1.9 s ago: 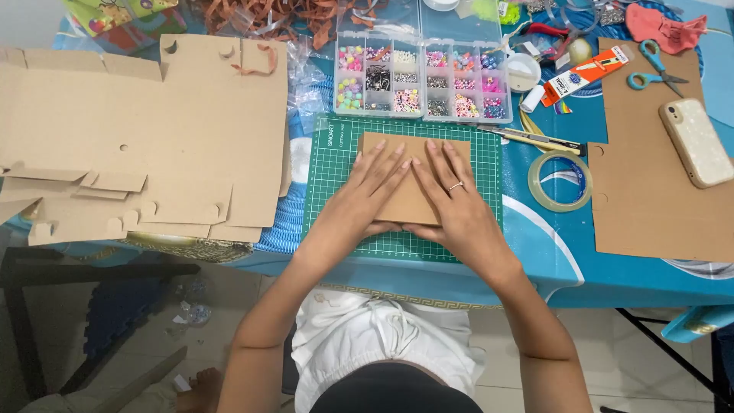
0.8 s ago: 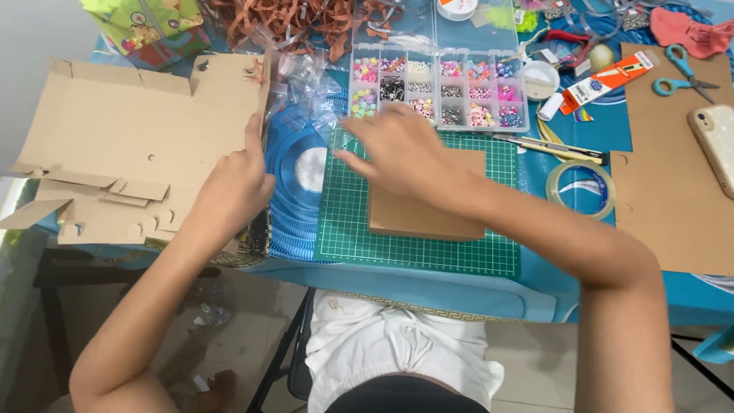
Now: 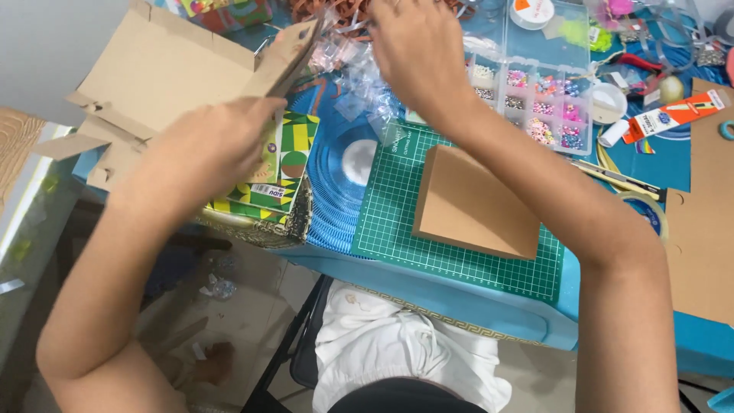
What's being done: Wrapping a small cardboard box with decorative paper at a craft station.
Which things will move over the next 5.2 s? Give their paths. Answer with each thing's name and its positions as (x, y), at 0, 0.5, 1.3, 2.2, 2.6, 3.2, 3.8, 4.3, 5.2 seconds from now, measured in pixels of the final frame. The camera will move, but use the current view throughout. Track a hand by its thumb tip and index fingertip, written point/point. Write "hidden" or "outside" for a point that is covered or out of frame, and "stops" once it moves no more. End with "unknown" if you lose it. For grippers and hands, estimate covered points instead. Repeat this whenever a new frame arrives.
colorful floral wrapping paper: hidden hidden (237, 118) (331, 241) (505, 233) (480, 326) (428, 255) (415, 254) (448, 270)
stack of flat die-cut cardboard sheets: (178, 92) (185, 60) (185, 60) (157, 115) (250, 160) stops
left hand: (250, 137)/(272, 102) (209, 101)/(215, 99) (161, 57)/(166, 58) (250, 145)/(298, 64) (400, 291)/(367, 180) (445, 353)/(450, 258) (376, 239)/(389, 268) (382, 279)/(375, 311) (399, 264)/(356, 234)
right hand: (377, 21)/(379, 17) (221, 198)/(237, 145) (218, 168)/(232, 153) (419, 158)/(361, 156) (578, 207)/(552, 172) (518, 308)/(495, 275) (506, 352)/(522, 285) (438, 316)/(473, 255) (543, 270)/(540, 243)

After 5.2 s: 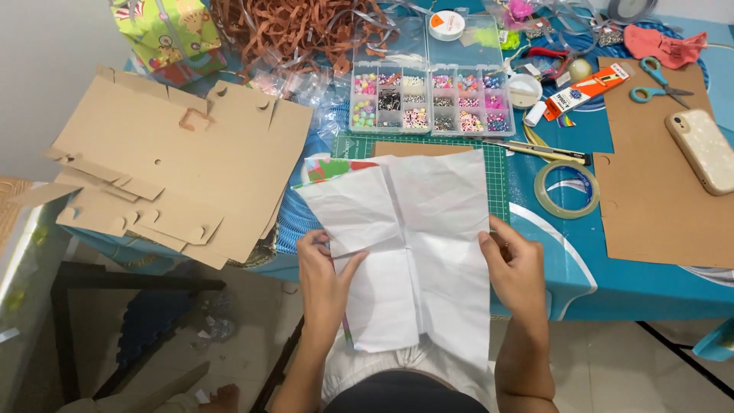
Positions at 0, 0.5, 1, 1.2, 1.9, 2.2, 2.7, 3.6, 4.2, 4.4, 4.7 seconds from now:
small brown cardboard box: (422, 150) (422, 150) hidden hidden hidden hidden (501, 183) (599, 210) (529, 228) (445, 227) (445, 215)
colorful floral wrapping paper: (404, 252) (405, 248) (400, 168) (399, 169) (350, 186) (341, 187) (355, 191) (396, 212) (410, 216) (421, 211) (422, 211)
left hand: (360, 255)/(317, 234) (351, 259)/(322, 229) (195, 191)/(144, 145) (188, 157)/(137, 108) (234, 169)/(236, 162) (237, 177)/(238, 170) (240, 178)/(240, 170) (289, 179)/(287, 168) (287, 187)/(284, 173) (290, 183)/(284, 167) (290, 185)/(283, 167)
right hand: (486, 238)/(481, 216) (478, 231)/(489, 268) (607, 133)/(640, 181) (611, 110)/(600, 133) (489, 201)/(469, 155) (470, 245)/(461, 147) (483, 237)/(518, 144) (648, 310)/(657, 222) (515, 291)/(576, 247) (456, 287)/(478, 231) (476, 265)/(480, 214)

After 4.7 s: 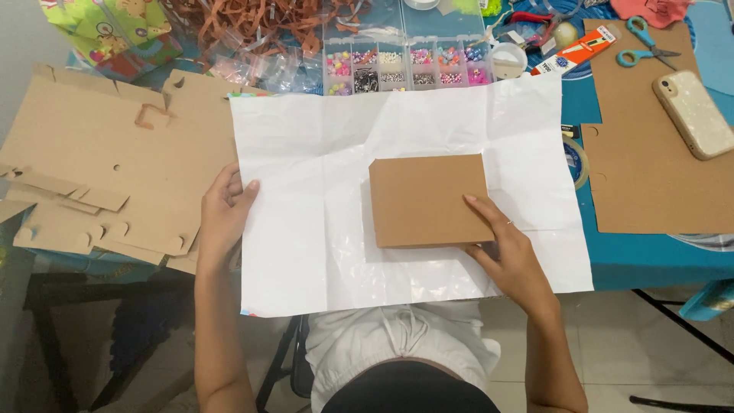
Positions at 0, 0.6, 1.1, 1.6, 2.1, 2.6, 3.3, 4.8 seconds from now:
colorful floral wrapping paper: (407, 197) (408, 197) (408, 197) (407, 197) (409, 201) (411, 202) (424, 200) (476, 198)
left hand: (263, 181)/(254, 161) (264, 179)/(255, 161) (262, 179)/(254, 161) (262, 180)/(255, 161) (254, 176)/(250, 201) (247, 177)/(250, 186) (279, 123)/(277, 143) (369, 181)/(371, 151)
right hand: (466, 250)/(468, 198) (455, 255)/(466, 198) (448, 255)/(465, 201) (455, 251)/(467, 202) (439, 227)/(444, 168) (375, 210)/(389, 160) (373, 212)/(388, 162) (412, 211)/(405, 171)

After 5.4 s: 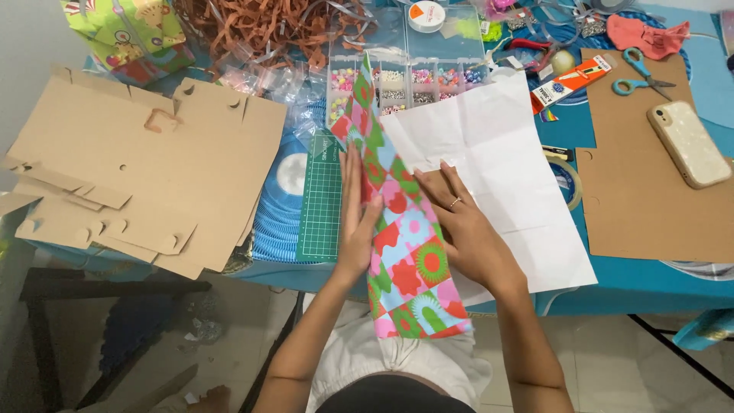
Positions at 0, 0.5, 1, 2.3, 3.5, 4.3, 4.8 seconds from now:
small brown cardboard box: (436, 201) (460, 223) (466, 216) (466, 216) (466, 216) (435, 209) (436, 213)
colorful floral wrapping paper: (447, 212) (440, 211) (442, 214) (437, 215) (432, 214) stops
left hand: (377, 191)/(356, 147) (413, 206)/(380, 157) (426, 212)/(392, 161) (424, 211)/(388, 168) (420, 205)/(386, 165) (392, 203)/(365, 164) (410, 206)/(403, 169)
right hand: (411, 230)/(400, 200) (470, 194)/(428, 191) (384, 112)/(427, 114) (330, 129)/(345, 112) (348, 113)/(328, 99) (428, 243)/(440, 193) (423, 257)/(442, 191)

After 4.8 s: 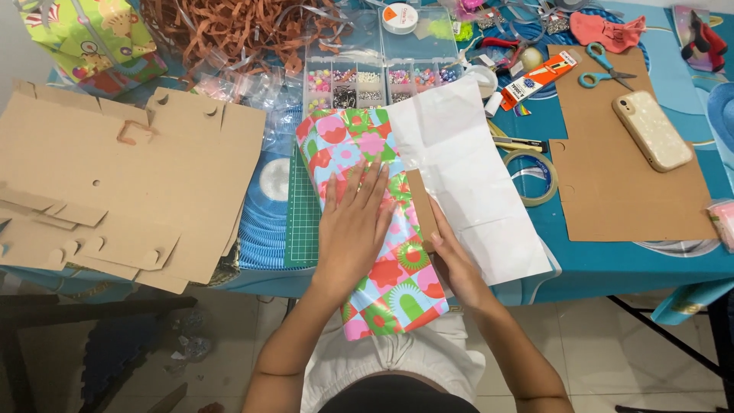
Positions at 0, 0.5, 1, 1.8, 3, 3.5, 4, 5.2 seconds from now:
small brown cardboard box: (421, 209) (425, 211) (426, 219) (431, 237) hidden hidden hidden hidden
left hand: (394, 204)/(385, 168) (403, 208)/(388, 168) (404, 211)/(370, 162) (415, 214)/(385, 163) (313, 211)/(300, 177) (343, 215)/(303, 175) (392, 225)/(380, 179) (421, 233)/(415, 186)
right hand: (410, 253)/(425, 187) (445, 259)/(432, 161) (446, 279)/(436, 168) (415, 277)/(431, 232) (396, 280)/(428, 211) (415, 256)/(422, 223) (397, 264)/(400, 215) (453, 273)/(447, 275)

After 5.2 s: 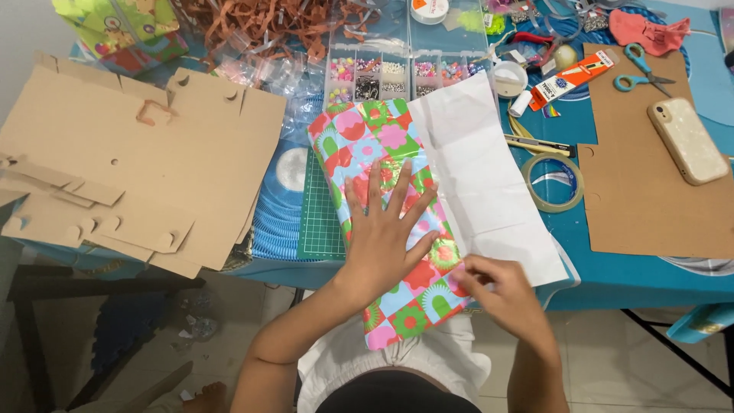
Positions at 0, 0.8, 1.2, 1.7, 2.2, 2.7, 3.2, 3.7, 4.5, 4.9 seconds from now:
colorful floral wrapping paper: (424, 218) (428, 211) (433, 209) (407, 212) (418, 210) stops
left hand: (440, 233)/(437, 184) (442, 233)/(437, 187) (441, 234)/(440, 188) (439, 232)/(438, 186) (437, 230)/(425, 176) (438, 231)/(429, 186) (441, 196)/(430, 175) (436, 175)/(432, 169) (443, 168)/(437, 152) (429, 194)/(421, 169)
right hand: (468, 275)/(462, 276) (485, 132)/(499, 148) (473, 112)/(491, 140) (472, 106)/(446, 120) (484, 123)/(446, 125) (481, 140)/(443, 136) (496, 147)/(453, 135) (481, 162)/(473, 126) (480, 161)/(465, 134) (469, 163)/(457, 122)

